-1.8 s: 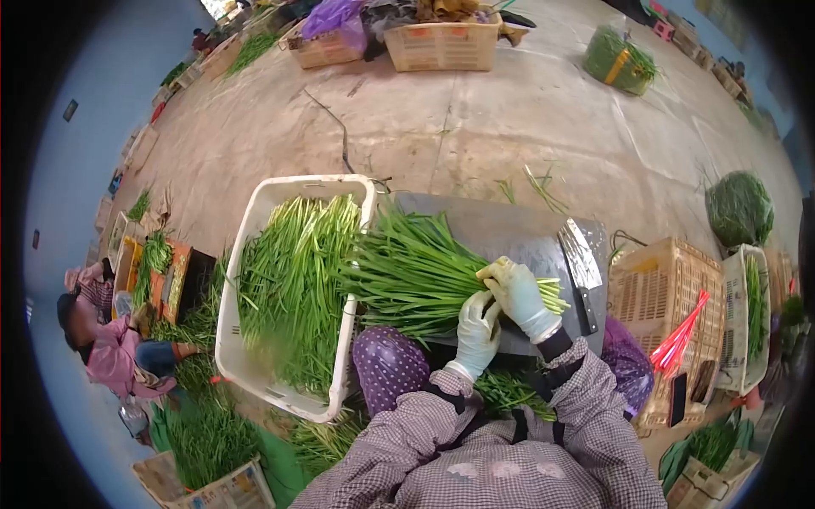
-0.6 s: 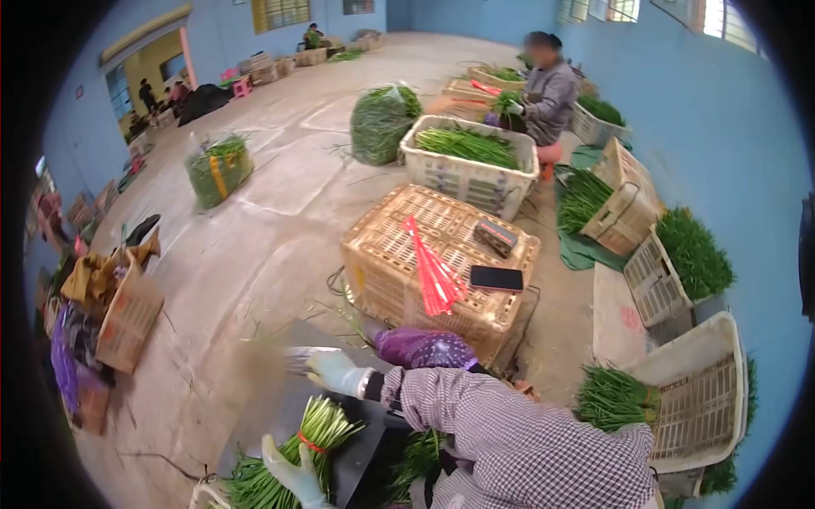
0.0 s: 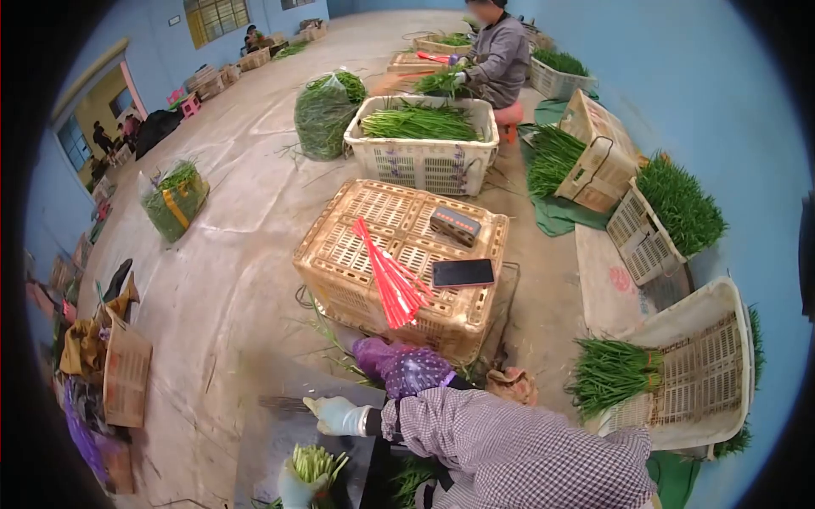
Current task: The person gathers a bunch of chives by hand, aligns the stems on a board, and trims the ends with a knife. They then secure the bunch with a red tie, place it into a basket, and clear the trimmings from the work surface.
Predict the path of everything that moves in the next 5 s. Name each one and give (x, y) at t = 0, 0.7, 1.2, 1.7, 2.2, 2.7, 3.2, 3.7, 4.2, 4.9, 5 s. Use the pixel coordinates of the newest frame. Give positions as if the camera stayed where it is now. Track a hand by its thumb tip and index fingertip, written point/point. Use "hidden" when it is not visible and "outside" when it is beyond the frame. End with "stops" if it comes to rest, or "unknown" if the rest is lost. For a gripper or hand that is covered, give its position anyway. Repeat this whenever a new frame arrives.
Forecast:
chive bunch tied with a red band: (303, 481) outside outside outside outside outside outside outside outside (490, 359) (547, 373)
cleaver with a black handle: (290, 405) (314, 429) (329, 458) (325, 450) (322, 442) (300, 412) stops
left hand: (329, 480)/(293, 454) (339, 474)/(285, 447) (319, 460)/(296, 455) (321, 461)/(298, 455) (334, 475)/(302, 463) (331, 485)/(286, 465) (352, 495)/(302, 480) (323, 498)/(275, 483) outside (377, 482)/(369, 450) (330, 463)/(332, 442)
right hand: (319, 421)/(304, 399) (341, 450)/(338, 436) (336, 464)/(337, 452) (328, 459)/(335, 447) (339, 453)/(345, 442) (331, 432)/(324, 420) (311, 455)/(301, 448) (318, 439)/(320, 436) outside/(241, 488) (562, 377)/(536, 366) (605, 365)/(587, 360)

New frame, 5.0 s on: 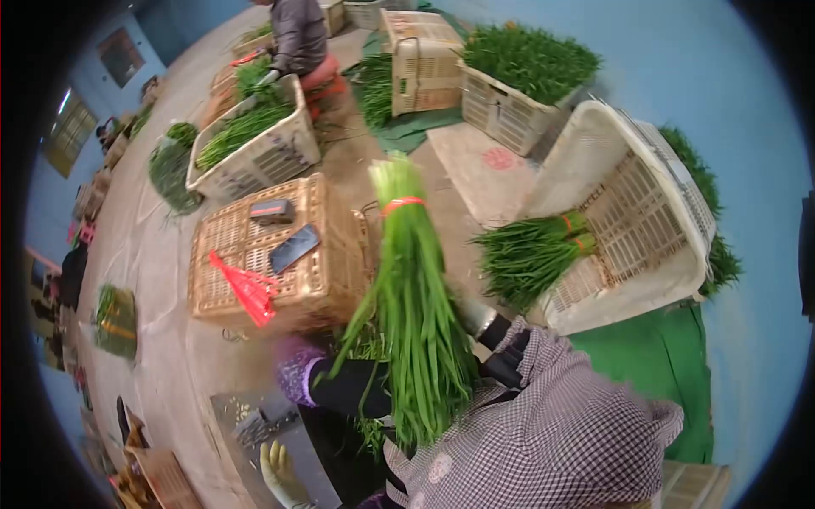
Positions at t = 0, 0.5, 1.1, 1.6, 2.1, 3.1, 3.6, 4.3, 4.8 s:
chive bunch tied with a red band: (414, 299) (558, 279) (544, 270) (503, 253) stops
cleaver with a black handle: (259, 428) (259, 428) (259, 428) (259, 428) (260, 435) (234, 408) (251, 425) stops
single red tie: hidden hidden hidden hidden hidden hidden hidden (275, 287) (206, 362)
left hand: (260, 460)/(263, 443) (268, 457)/(274, 447) (273, 462)/(280, 450) (283, 477)/(285, 468) (277, 488)/(272, 502) (312, 417)/(303, 411) (278, 413)/(275, 406) (271, 306)/(260, 298) (191, 356)/(210, 341)
right hand: (435, 275)/(417, 277) (577, 272)/(592, 274) (553, 281)/(575, 269) (412, 252)/(415, 244) (272, 428)/(255, 430) (249, 415)/(233, 404) (225, 303)/(232, 297) (262, 297)/(271, 293) (215, 367)/(226, 368)

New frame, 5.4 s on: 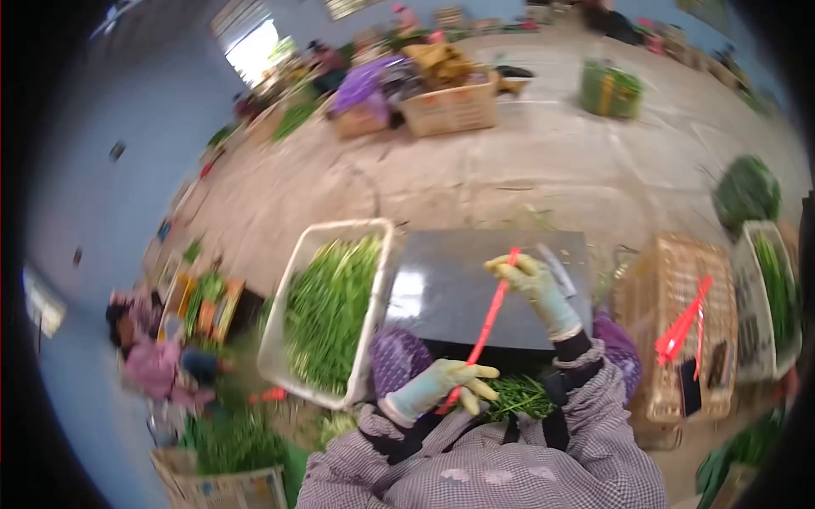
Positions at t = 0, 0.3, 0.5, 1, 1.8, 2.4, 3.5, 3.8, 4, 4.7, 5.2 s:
single red tie: (489, 324) (440, 323) (460, 283) (482, 254) stops
untied bunch of chives: hidden hidden hidden (351, 448) (355, 442) (346, 441) (328, 435) (277, 404) (279, 375) (372, 355) (441, 244)
left hand: (476, 367)/(492, 372) (426, 338)/(448, 334) (420, 324)/(438, 321) (344, 431)/(321, 434) (350, 440)/(333, 436) (349, 437)/(323, 434) (338, 431)/(350, 427) (340, 436)/(350, 428) (307, 435)/(309, 432) (364, 326)/(406, 309) (457, 280)/(462, 257)
right hand: (500, 274)/(493, 269) (450, 330)/(436, 314) (425, 352)/(422, 348) (351, 353)/(336, 345) (344, 434)/(353, 412) (329, 438)/(334, 418) (291, 426)/(289, 423) (271, 356)/(271, 355) (280, 315)/(280, 311) (393, 469)/(367, 450) (462, 300)/(463, 269)

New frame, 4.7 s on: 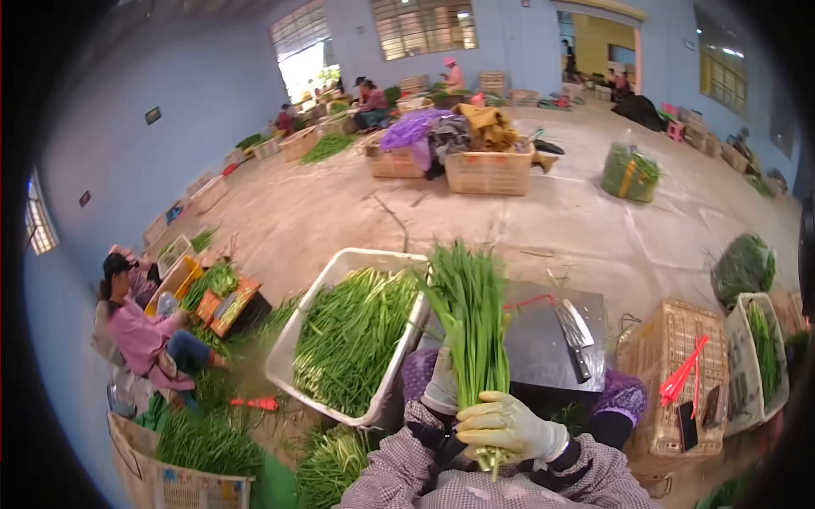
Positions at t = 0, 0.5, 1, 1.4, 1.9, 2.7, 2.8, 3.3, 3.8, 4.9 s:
untied bunch of chives: (474, 344) (532, 265) (553, 278) (565, 279) (543, 300) (538, 339) (528, 341) (519, 346) stops
left hand: (453, 325)/(491, 316) (538, 295)/(539, 281) (551, 314)/(555, 286) (574, 295)/(575, 240) (496, 285)/(488, 257) (535, 325)/(534, 299) (534, 336)/(535, 307) (523, 338)/(531, 331) (515, 339)/(525, 336) (522, 341)/(523, 330)
right hand: (472, 459)/(457, 435) (541, 311)/(539, 290) (544, 318)/(547, 285) (562, 268)/(555, 252) (548, 273)/(544, 259) (525, 314)/(543, 276) (530, 310)/(545, 280) (527, 309)/(531, 310) (520, 322)/(523, 316) (530, 318)/(525, 305)

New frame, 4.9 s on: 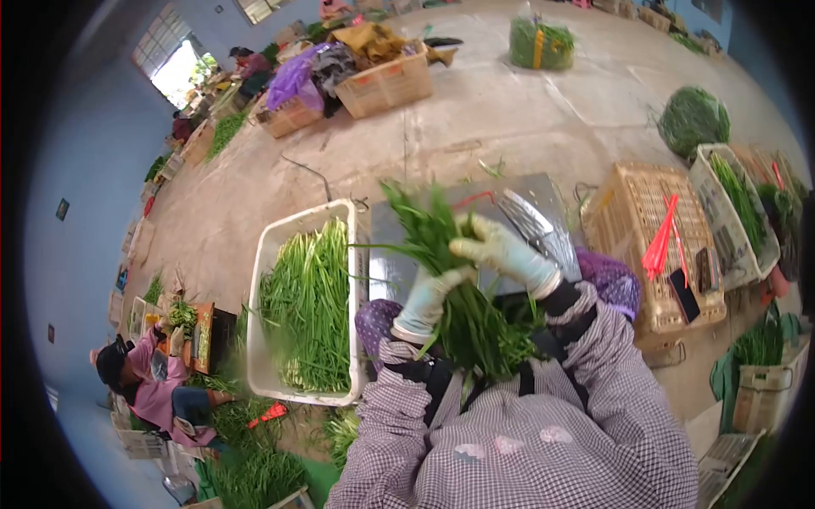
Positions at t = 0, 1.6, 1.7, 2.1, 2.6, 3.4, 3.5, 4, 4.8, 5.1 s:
untied bunch of chives: (458, 286) hidden hidden (380, 369) (376, 372) (381, 374) (383, 369) (376, 369) (377, 364) (374, 362)
right hand: (458, 242)/(449, 226) (428, 305)/(430, 315) (448, 290)/(450, 303) (410, 294)/(398, 261) (491, 330)/(491, 327) (495, 274)/(492, 256) (490, 309)/(483, 291) (432, 320)/(424, 323) (494, 310)/(497, 294) (424, 303)/(425, 299)

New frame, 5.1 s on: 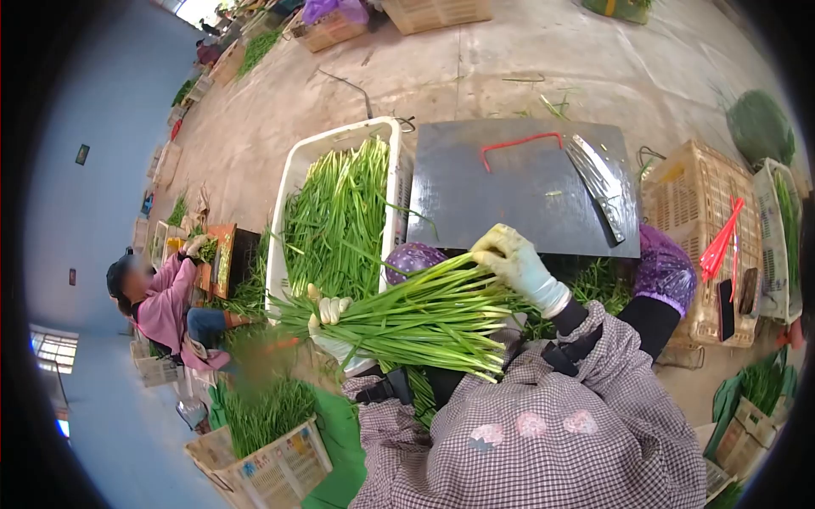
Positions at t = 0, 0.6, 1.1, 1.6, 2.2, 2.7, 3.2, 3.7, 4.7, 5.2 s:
left hand: (314, 314)/(314, 292) (319, 318)/(317, 286) (318, 318)/(318, 288) (320, 315)/(318, 285) (321, 318)/(318, 288) (322, 318)/(319, 287) (322, 322)/(318, 294) (322, 321)/(318, 292) (330, 312)/(331, 284) (332, 312)/(333, 285)
right hand: (479, 260)/(479, 254) (553, 270)/(559, 270) (518, 281)/(513, 281) (493, 286)/(492, 278) (504, 296)/(499, 278) (485, 275)/(483, 269) (548, 266)/(542, 262) (487, 285)/(483, 288) (508, 269)/(500, 266) (497, 275)/(493, 256)

